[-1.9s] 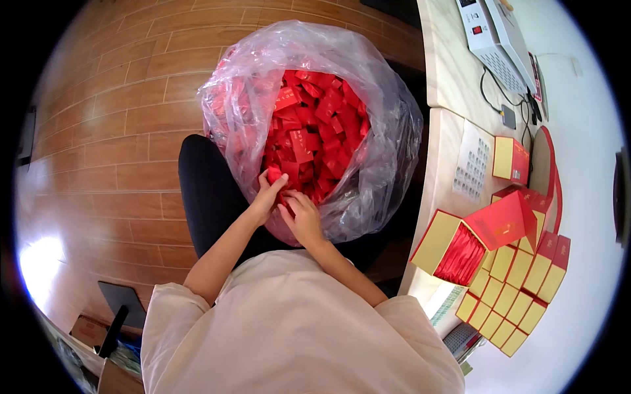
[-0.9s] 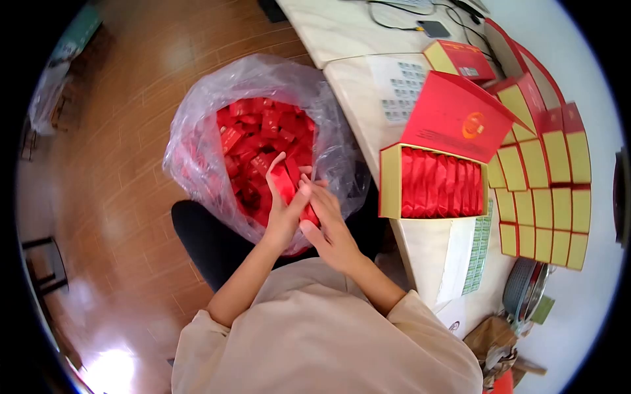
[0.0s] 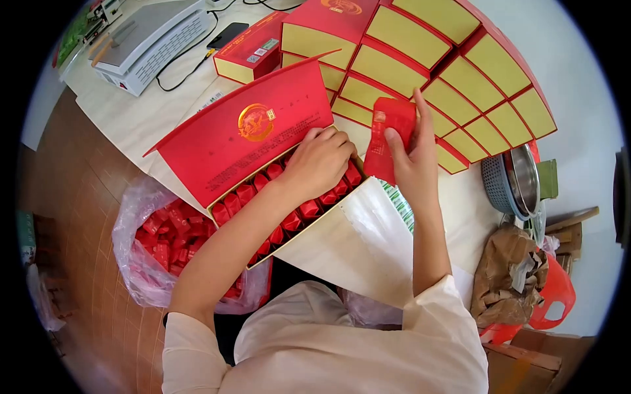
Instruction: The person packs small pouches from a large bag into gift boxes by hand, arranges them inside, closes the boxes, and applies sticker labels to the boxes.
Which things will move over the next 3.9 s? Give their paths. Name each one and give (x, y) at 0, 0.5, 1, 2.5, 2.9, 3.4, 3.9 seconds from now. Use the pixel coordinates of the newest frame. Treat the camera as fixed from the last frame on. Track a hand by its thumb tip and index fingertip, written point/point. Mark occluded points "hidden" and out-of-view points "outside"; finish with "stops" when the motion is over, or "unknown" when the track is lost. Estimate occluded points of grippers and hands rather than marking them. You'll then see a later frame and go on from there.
bunch of red pouches: (388, 138) (346, 123) (340, 121) (351, 163) (354, 162) (353, 164) hidden
left hand: (346, 161)/(350, 156) (334, 169)/(334, 168) (336, 169)/(333, 168) (327, 150)/(323, 145) (326, 151)/(322, 146) (324, 144)/(319, 140) (321, 150)/(317, 140)
right hand: (393, 129)/(418, 92) (350, 130)/(354, 92) (342, 123)/(343, 89) (320, 111)/(337, 128) (318, 108)/(341, 129) (319, 112)/(337, 128) (318, 126)/(338, 100)

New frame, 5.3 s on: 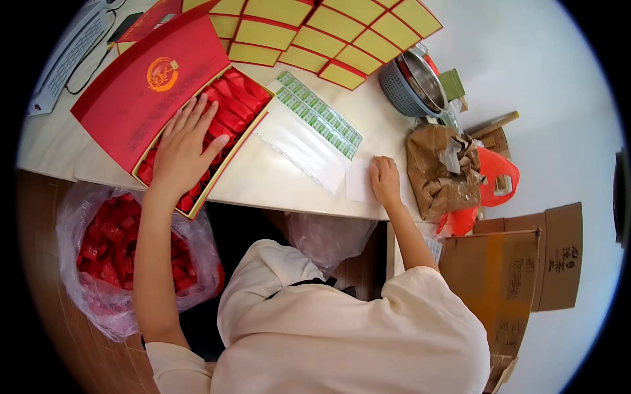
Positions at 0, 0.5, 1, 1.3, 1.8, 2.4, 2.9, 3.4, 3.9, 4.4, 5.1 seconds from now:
red and gold gift box: (192, 128) (193, 129) (193, 129) (193, 129) (193, 129) (193, 129) (193, 129) (194, 131) (193, 131) (192, 132) (203, 137)
translucent paper sheet with red logo: (367, 181) (372, 183) (380, 192) (382, 197) (383, 197) (398, 109) (195, 143) (195, 139) (197, 138) (199, 139) hidden
right hand: (373, 168)/(375, 159) (377, 168)/(379, 164) (348, 206)/(353, 175) (363, 221)/(362, 198) (366, 216)/(362, 199) (398, 141)/(394, 130) (206, 190)/(175, 177) (201, 196)/(176, 172) (203, 193)/(177, 171) (247, 117)/(237, 101) (251, 82)/(237, 76)

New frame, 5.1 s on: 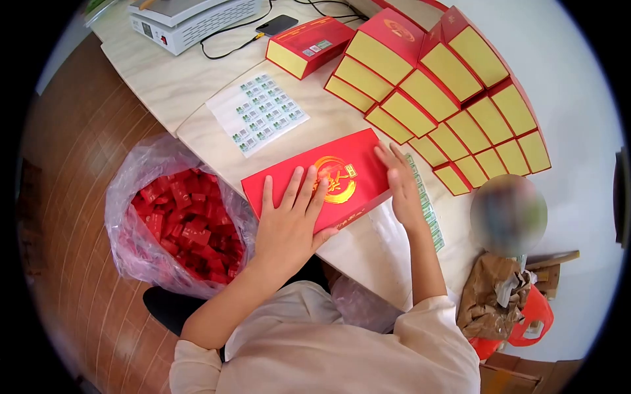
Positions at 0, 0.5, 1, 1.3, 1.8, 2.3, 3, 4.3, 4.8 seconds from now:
white QR code sticker: hidden hidden hidden hidden (251, 134) (250, 137) (251, 127) (258, 179) (256, 177)
left hand: (333, 227)/(323, 178) (325, 230)/(331, 186) (245, 141)/(230, 118) (246, 137)/(234, 122) (244, 138)/(231, 122) (246, 139)/(229, 121) (248, 142)/(226, 119) (243, 185)/(248, 177) (243, 186)/(248, 177)
right hand: (391, 168)/(377, 150) (354, 135)/(351, 120) (258, 119)/(248, 109) (253, 124)/(245, 116) (255, 138)/(250, 128) (260, 132)/(248, 118) (249, 127)/(250, 121) (269, 174)/(259, 159) (269, 173)/(256, 155)

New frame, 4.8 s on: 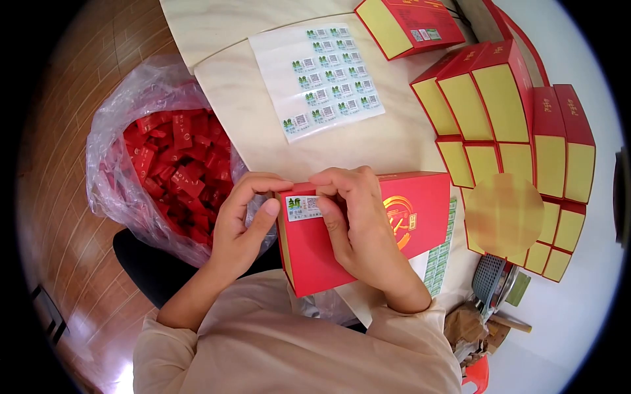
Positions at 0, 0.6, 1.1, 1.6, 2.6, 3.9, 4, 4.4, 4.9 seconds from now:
red and gold gift box: (363, 230) (362, 229) (362, 230) (362, 229) (361, 226) (402, 195) (378, 181) (368, 182) (364, 176)
sheet of green stickers: (432, 256) (432, 256) (432, 256) (432, 256) (432, 256) (432, 256) (432, 256) (432, 256) (418, 264)
left hand: (276, 203)/(286, 186) (278, 201)/(287, 186) (288, 213)/(291, 187) (292, 214)/(293, 187) (307, 183)/(321, 185) (312, 310)/(294, 264) (309, 291)/(304, 255) (313, 258)/(319, 236) (313, 248)/(316, 233)
right hand: (322, 203)/(317, 178) (322, 203)/(317, 177) (322, 204)/(318, 177) (316, 205)/(312, 176) (351, 182)/(351, 162) (510, 269)/(503, 230) (480, 230)/(464, 200) (436, 226)/(457, 225) (443, 232)/(449, 229)

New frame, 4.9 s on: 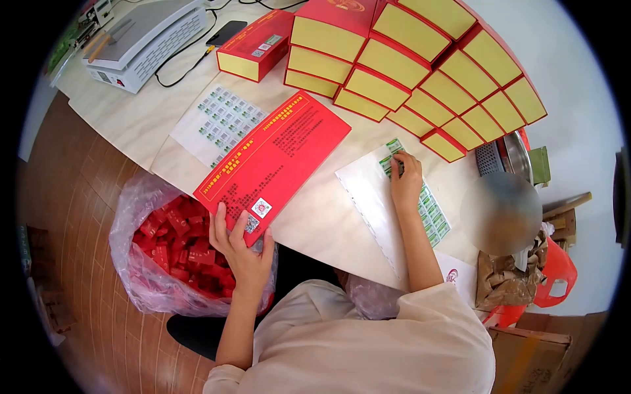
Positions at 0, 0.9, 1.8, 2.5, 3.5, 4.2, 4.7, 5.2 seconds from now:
red and gold gift box: (273, 164) (271, 165) (261, 169) (265, 165) (266, 168) (261, 172) (191, 57) (251, 23)
green sticker label: (393, 165) (408, 161) (300, 179) (285, 193) hidden (273, 19) stops
sheet of green stickers: (392, 202) (418, 201) (386, 197) stops
left hand: (265, 230)/(243, 212) (264, 231)/(242, 213) (270, 234)/(258, 216) (268, 229)/(263, 216) (308, 231)/(287, 184) (223, 224)/(207, 210) (147, 116)/(149, 106) (239, 29)/(234, 37)
right hand: (394, 162)/(397, 156) (409, 157)/(410, 156) (296, 177)/(297, 169) (278, 184)/(281, 179) (312, 130)/(313, 124) (329, 134)/(327, 127) (311, 145)/(311, 134) (311, 150)/(308, 143)

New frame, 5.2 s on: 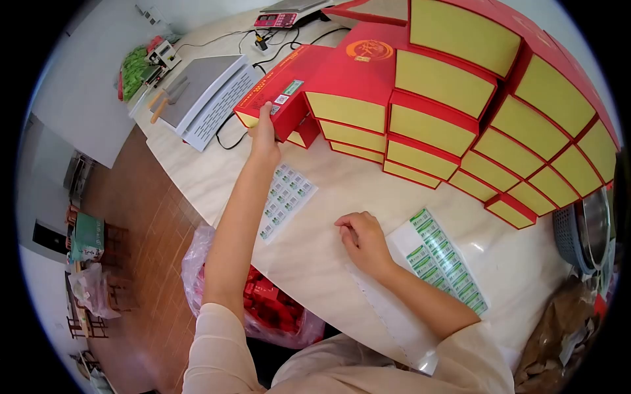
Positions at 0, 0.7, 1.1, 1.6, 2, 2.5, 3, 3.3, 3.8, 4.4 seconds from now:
red and gold gift box: (284, 89) (300, 84) stops
red and gold gift box: (357, 74) (357, 74) (363, 81) (279, 107) (274, 261) (297, 276) (311, 277) (317, 283) (303, 282) (316, 259)
left hand: (269, 101)/(272, 105) (309, 97)/(282, 87) (318, 104)/(324, 116) (217, 193)/(242, 171) (277, 337)/(278, 308) (307, 338)/(308, 325) (248, 292)/(236, 277) (248, 310)/(234, 290) (158, 325)/(152, 258) (208, 282)/(208, 270)
right hand: (346, 231)/(342, 224) (343, 232)/(339, 227) (342, 233)/(338, 231) (342, 230)/(340, 223) (342, 225)/(339, 220) (374, 204)/(375, 194) (376, 319)/(393, 286) (377, 298)/(392, 268) (383, 282)/(385, 256) (326, 323)/(323, 309)

